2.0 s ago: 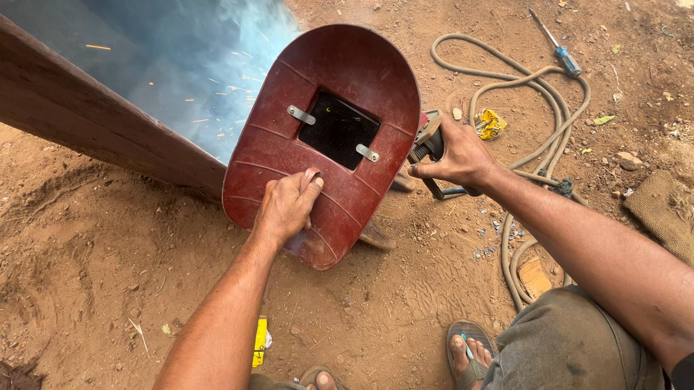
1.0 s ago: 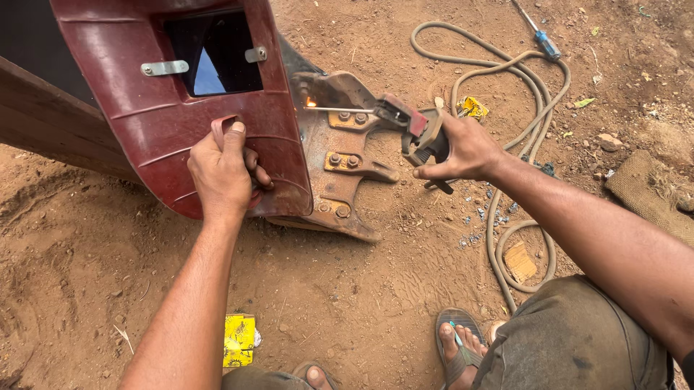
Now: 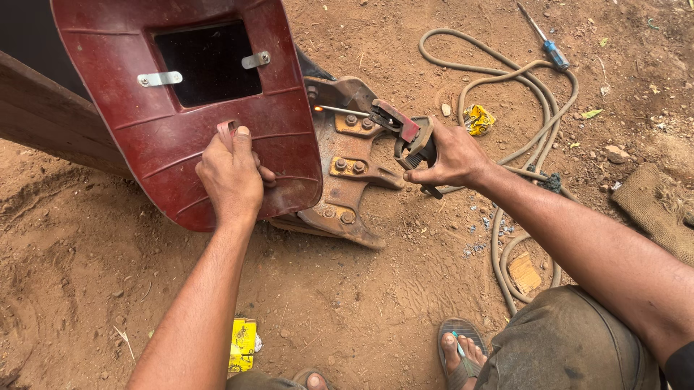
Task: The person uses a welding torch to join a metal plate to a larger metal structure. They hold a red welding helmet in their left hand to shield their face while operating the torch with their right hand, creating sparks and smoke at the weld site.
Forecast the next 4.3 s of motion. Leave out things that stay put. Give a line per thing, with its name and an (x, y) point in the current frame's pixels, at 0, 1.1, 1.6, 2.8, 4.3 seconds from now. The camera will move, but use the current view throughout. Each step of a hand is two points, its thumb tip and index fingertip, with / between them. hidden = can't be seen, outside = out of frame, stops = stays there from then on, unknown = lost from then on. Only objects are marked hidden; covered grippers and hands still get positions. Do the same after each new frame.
red welding face shield: (195, 97) (309, 142) (313, 152) (308, 146) (307, 144)
welding torch (electrode holder with rod): (411, 136) (421, 144) (423, 150) (420, 148) (415, 150)
left hand: (241, 127)/(253, 150) (303, 180)/(298, 204) (308, 183)/(300, 206) (304, 179)/(298, 203) (302, 179)/(299, 202)
right hand: (409, 177)/(422, 135) (403, 173)/(417, 139) (397, 176)/(407, 131) (398, 175)/(416, 136) (390, 174)/(404, 129)

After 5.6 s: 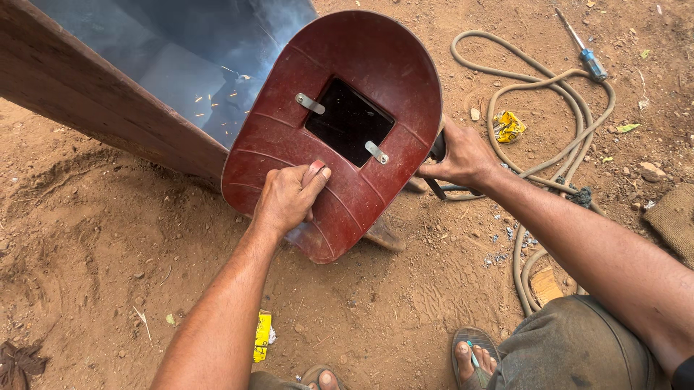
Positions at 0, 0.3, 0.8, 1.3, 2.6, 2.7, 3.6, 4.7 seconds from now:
red welding face shield: (333, 135) (332, 134) (267, 89) (234, 66) (340, 131) (338, 132) (337, 132) (333, 130)
welding torch (electrode holder with rod): (438, 146) (437, 144) (436, 128) (436, 121) (442, 147) (440, 147) (439, 145) (435, 142)
left hand: (326, 169)/(322, 191) (326, 168)/(320, 191) (295, 120)/(303, 148) (278, 102)/(287, 120) (328, 167)/(320, 189) stops
right hand: (408, 170)/(424, 123) (411, 164)/(426, 122) (429, 168)/(443, 131) (428, 160)/(442, 124) (409, 165)/(422, 112) (408, 165)/(421, 116) (406, 162)/(420, 115) (403, 162)/(416, 114)

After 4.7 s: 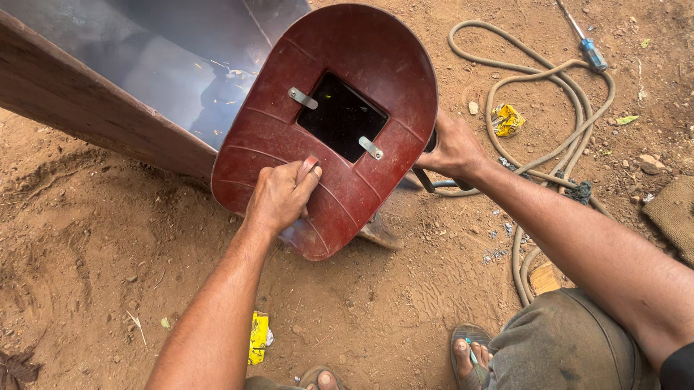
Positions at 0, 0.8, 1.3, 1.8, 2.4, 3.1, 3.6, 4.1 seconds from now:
red welding face shield: (325, 131) (326, 131) (325, 132) (326, 132) (289, 95) (171, 51) (182, 71) (218, 96)
welding torch (electrode holder with rod): (432, 141) (430, 141) (428, 144) (421, 177) (419, 123) (439, 147) (433, 160) (415, 126)
left hand: (317, 168)/(310, 190) (317, 169)/(311, 191) (316, 169)/(310, 192) (316, 170)/(311, 191) (298, 139)/(306, 146) (222, 92)/(230, 134) (226, 85)/(233, 128) (251, 117)/(244, 141)
right hand: (399, 162)/(411, 112) (396, 161)/(411, 113) (393, 163)/(412, 124) (392, 158)/(415, 123) (408, 160)/(420, 125) (441, 188)/(451, 146) (445, 198)/(442, 145) (424, 166)/(424, 125)

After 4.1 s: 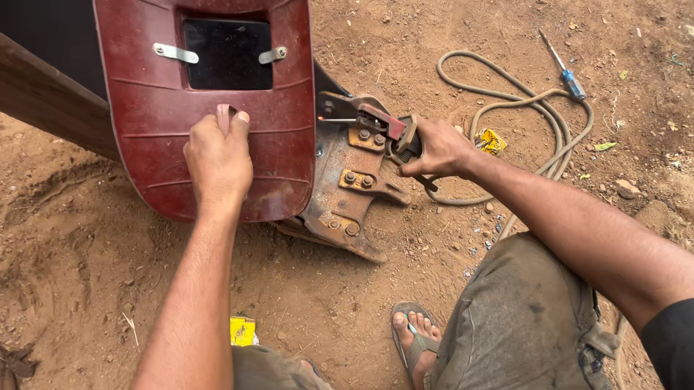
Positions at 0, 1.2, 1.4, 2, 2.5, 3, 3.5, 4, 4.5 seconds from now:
red welding face shield: (214, 92) (274, 105) (311, 126) (328, 149) (312, 146) stops
welding torch (electrode holder with rod): (397, 132) (386, 125) (408, 180) (444, 177) (413, 181) stops
left hand: (241, 112)/(235, 135) (281, 138)/(278, 163) (304, 158)/(291, 184) (321, 168)/(304, 184) (310, 163)/(290, 180) (309, 160)/(293, 180) stops
right hand: (404, 169)/(406, 132) (386, 159)/(394, 130) (379, 159)/(387, 121) (381, 159)/(386, 133) (383, 151)/(391, 134) (376, 147)/(389, 132) (376, 148)/(388, 139) stops

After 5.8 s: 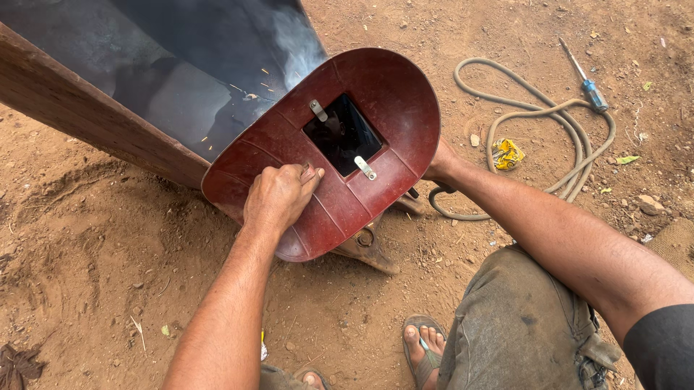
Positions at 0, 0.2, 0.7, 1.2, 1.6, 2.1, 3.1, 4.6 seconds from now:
red welding face shield: (323, 153) (324, 152) (324, 152) (328, 171) (395, 265) (398, 270) (389, 265) (330, 167)
welding torch (electrode holder with rod): (413, 192) (412, 192) (412, 191) (446, 189) (410, 135) (402, 135) (396, 130) (445, 187)
left hand: (322, 171)/(304, 189) (323, 171)/(304, 188) (323, 170)/(304, 187) (321, 191)/(303, 208) (366, 269)/(340, 271) (369, 276)/(341, 274) (364, 274)/(338, 272) (328, 189)/(311, 205)
right hand: (386, 164)/(392, 156) (386, 165)/(392, 156) (388, 164)/(391, 151) (391, 165)/(391, 146) (408, 173)/(414, 137) (399, 177)/(412, 142) (393, 173)/(406, 135) (390, 158)/(396, 142)

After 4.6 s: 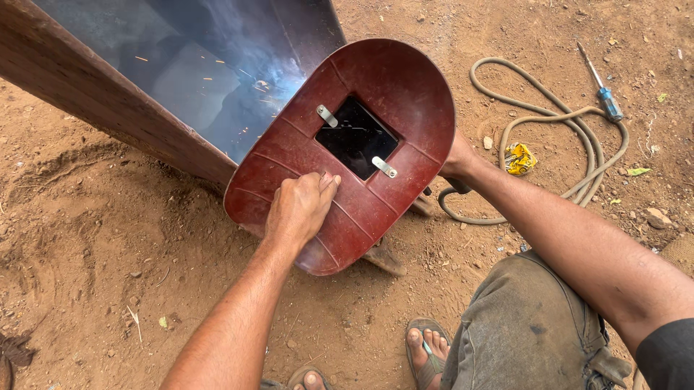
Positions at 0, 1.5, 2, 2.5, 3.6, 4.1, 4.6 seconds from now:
red welding face shield: (342, 156) (339, 149) (340, 151) (341, 151) (380, 260) stops
welding torch (electrode holder with rod): (455, 184) (450, 184) (451, 186) (449, 185) (400, 120) stops
left hand: (339, 178)/(320, 194) (336, 171)/(322, 192) (338, 173)/(323, 191) (338, 174)/(323, 194) (357, 271)/(330, 265) stops

